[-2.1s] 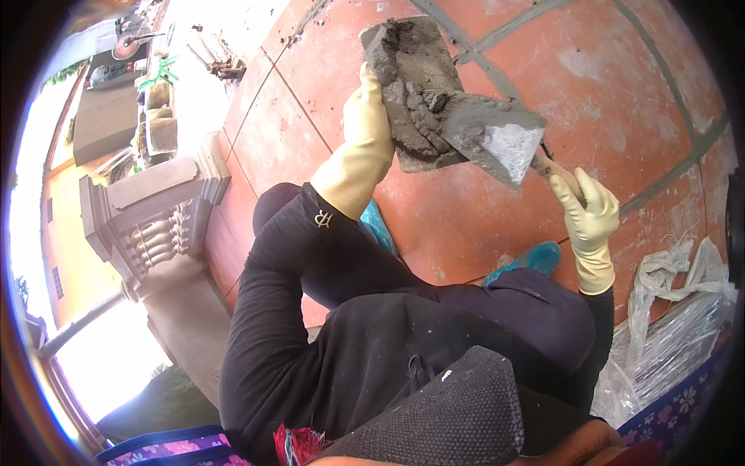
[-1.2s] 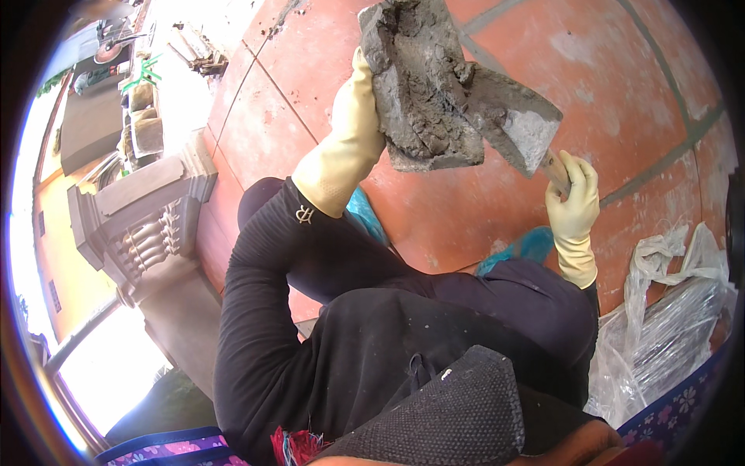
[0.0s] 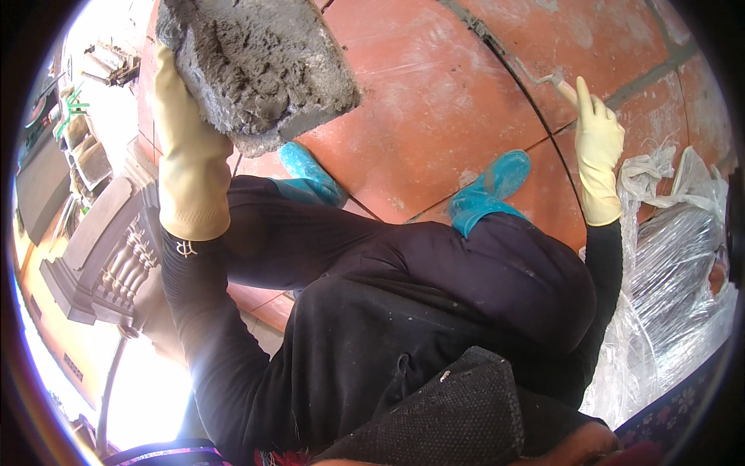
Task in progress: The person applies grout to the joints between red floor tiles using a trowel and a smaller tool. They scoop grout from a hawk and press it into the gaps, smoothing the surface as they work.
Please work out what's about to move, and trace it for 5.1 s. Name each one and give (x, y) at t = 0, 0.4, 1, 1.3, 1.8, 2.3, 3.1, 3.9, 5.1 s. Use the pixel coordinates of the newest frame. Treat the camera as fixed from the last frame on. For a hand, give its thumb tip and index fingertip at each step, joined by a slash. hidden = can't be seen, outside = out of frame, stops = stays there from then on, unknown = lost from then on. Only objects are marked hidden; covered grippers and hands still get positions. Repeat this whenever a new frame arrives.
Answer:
rectangular hawk with grey grout: (256, 68) (250, 72) (245, 71) (246, 72) (239, 80) (242, 73) (231, 82) (228, 90) (224, 89)
pointed trowel with wooden handle: (530, 71) (511, 80) (520, 98) (518, 88) (540, 104) (517, 80) (541, 121) (506, 61) (513, 68)
left hand: (173, 39)/(204, 21) (165, 41)/(196, 22) (155, 43)/(183, 25) (159, 43)/(191, 20) (149, 58)/(180, 41) (152, 51)/(182, 30) (146, 63)/(176, 38) (135, 78)/(166, 50) (130, 83)/(159, 55)
right hand: (588, 114)/(579, 77) (552, 135)/(554, 99) (550, 154)/(559, 123) (549, 145)/(545, 110) (569, 165)/(557, 129) (548, 136)/(534, 102) (563, 180)/(561, 150) (530, 118)/(525, 85) (541, 123)/(535, 90)

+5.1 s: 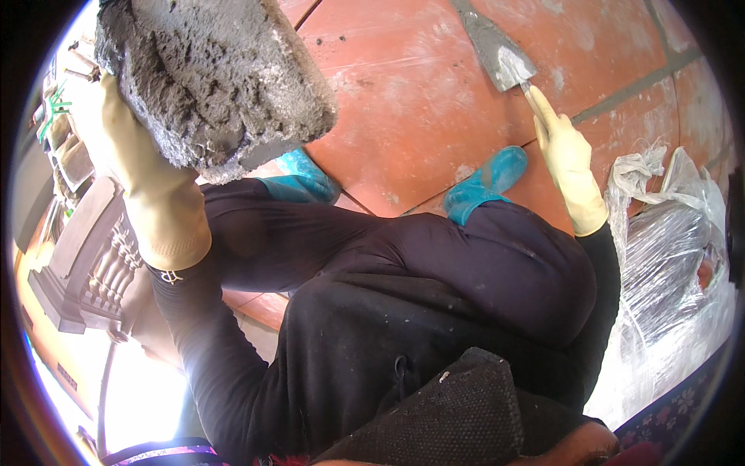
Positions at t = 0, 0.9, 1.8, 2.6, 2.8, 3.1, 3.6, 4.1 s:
pointed trowel with wooden handle: (512, 66) (466, 9) (502, 45) (446, 3) (468, 27) outside (470, 22) (507, 73)
right hand: (537, 121)/(533, 89) (506, 60)/(496, 27) (535, 95)/(527, 62) (481, 49)/(472, 20) (498, 76)/(496, 46) (472, 28)/outside (500, 69)/(497, 40) (532, 125)/(535, 91)

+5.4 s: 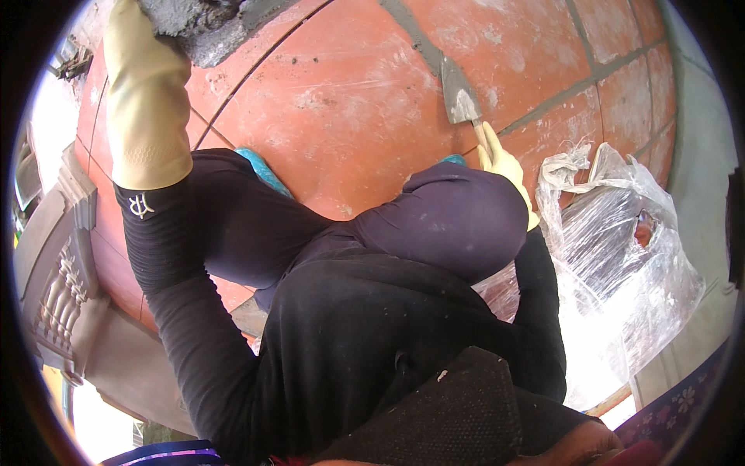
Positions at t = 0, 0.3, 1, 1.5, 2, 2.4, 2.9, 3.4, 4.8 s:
rectangular hawk with grey grout: hidden hidden hidden (204, 20) (201, 14) outside outside (278, 3) (281, 18)
pointed trowel with wooden handle: (463, 106) (471, 127) (415, 41) (450, 100) (480, 138) (487, 132) outside (432, 49) (396, 62)
right hand: (480, 149)/(487, 122) (485, 172)/(494, 145) (437, 78)/(439, 54) (467, 144)/(476, 117) (490, 185)/(501, 162) (487, 183)/(499, 164) (448, 60)/(441, 7) (450, 79)/(452, 41) (403, 95)/(413, 65)

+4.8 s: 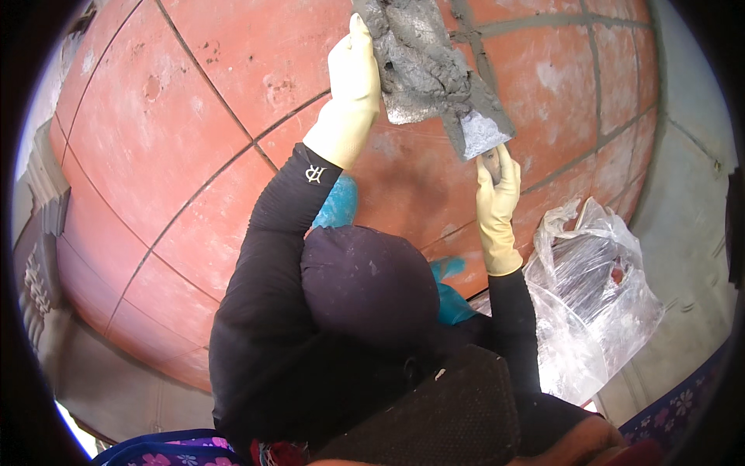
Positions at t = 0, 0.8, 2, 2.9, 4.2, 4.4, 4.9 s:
rectangular hawk with grey grout: (410, 56) (426, 75) (366, 104) (382, 103) (370, 101) (366, 99) (379, 104)
pointed trowel with wooden handle: (480, 132) (500, 126) (500, 169) (500, 175) (497, 208) (499, 207) (503, 202)
left hand: (356, 18)/(377, 51) (382, 40)/(393, 74) (348, 73)/(344, 60) (406, 50)/(393, 36) (355, 81)/(345, 74) (352, 79)/(342, 71) (398, 63)/(379, 53)
right hand: (479, 163)/(497, 141) (487, 155)/(503, 136) (523, 199)/(530, 185) (514, 218)/(517, 189) (512, 240)/(515, 226) (517, 237)/(519, 220) (514, 235)/(516, 222)

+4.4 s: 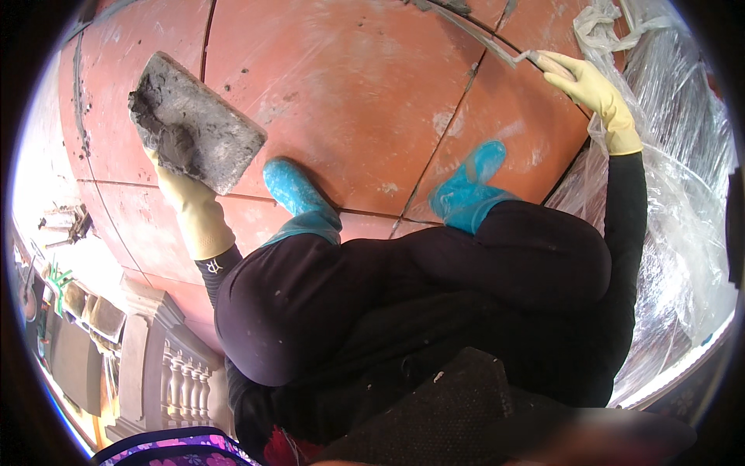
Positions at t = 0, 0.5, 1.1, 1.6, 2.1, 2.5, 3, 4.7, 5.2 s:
pointed trowel with wooden handle: (498, 51) (498, 42) (492, 43) (505, 50) (501, 48) (477, 31) (426, 35) (450, 50) (457, 37)
left hand: (147, 156)/(170, 129) (142, 123)/(164, 98) (137, 99)/(159, 77) (135, 105)/(155, 83) (138, 99)/(156, 81) (138, 96)/(158, 77) (138, 115)/(165, 91) (139, 101)/(164, 80) (146, 119)/(165, 99)
right hand: (548, 77)/(542, 52) (543, 76)/(541, 57) (536, 76)/(533, 46) (544, 87)/(542, 59) (540, 87)/(539, 57) (523, 67)/(516, 35) (484, 73)/(478, 34) (506, 74)/(495, 40) (514, 66)/(504, 40)

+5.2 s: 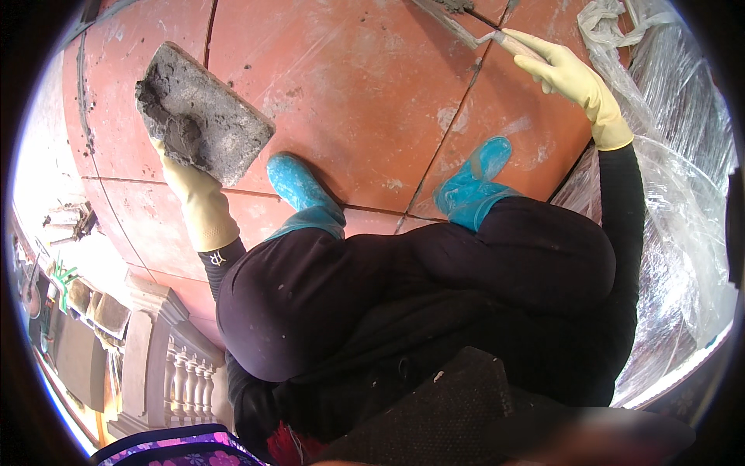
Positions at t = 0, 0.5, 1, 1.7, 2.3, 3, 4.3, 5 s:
pointed trowel with wooden handle: (461, 31) (457, 19) (470, 36) (485, 12) (477, 11) (510, 35) (516, 38) (535, 72)
left hand: (151, 110)/(171, 92) (145, 98)/(169, 72) (145, 89)/(168, 65) (146, 94)/(164, 72) (146, 88)/(166, 66) (143, 98)/(159, 77) (169, 81)/(159, 69) (138, 87)/(165, 72)
right hand: (518, 60)/(507, 34) (514, 46)/(498, 25) (518, 65)/(505, 46) (536, 43)/(516, 16) (528, 35)/(508, 9) (554, 68)/(541, 41) (554, 85)/(546, 58) (574, 108)/(568, 80)

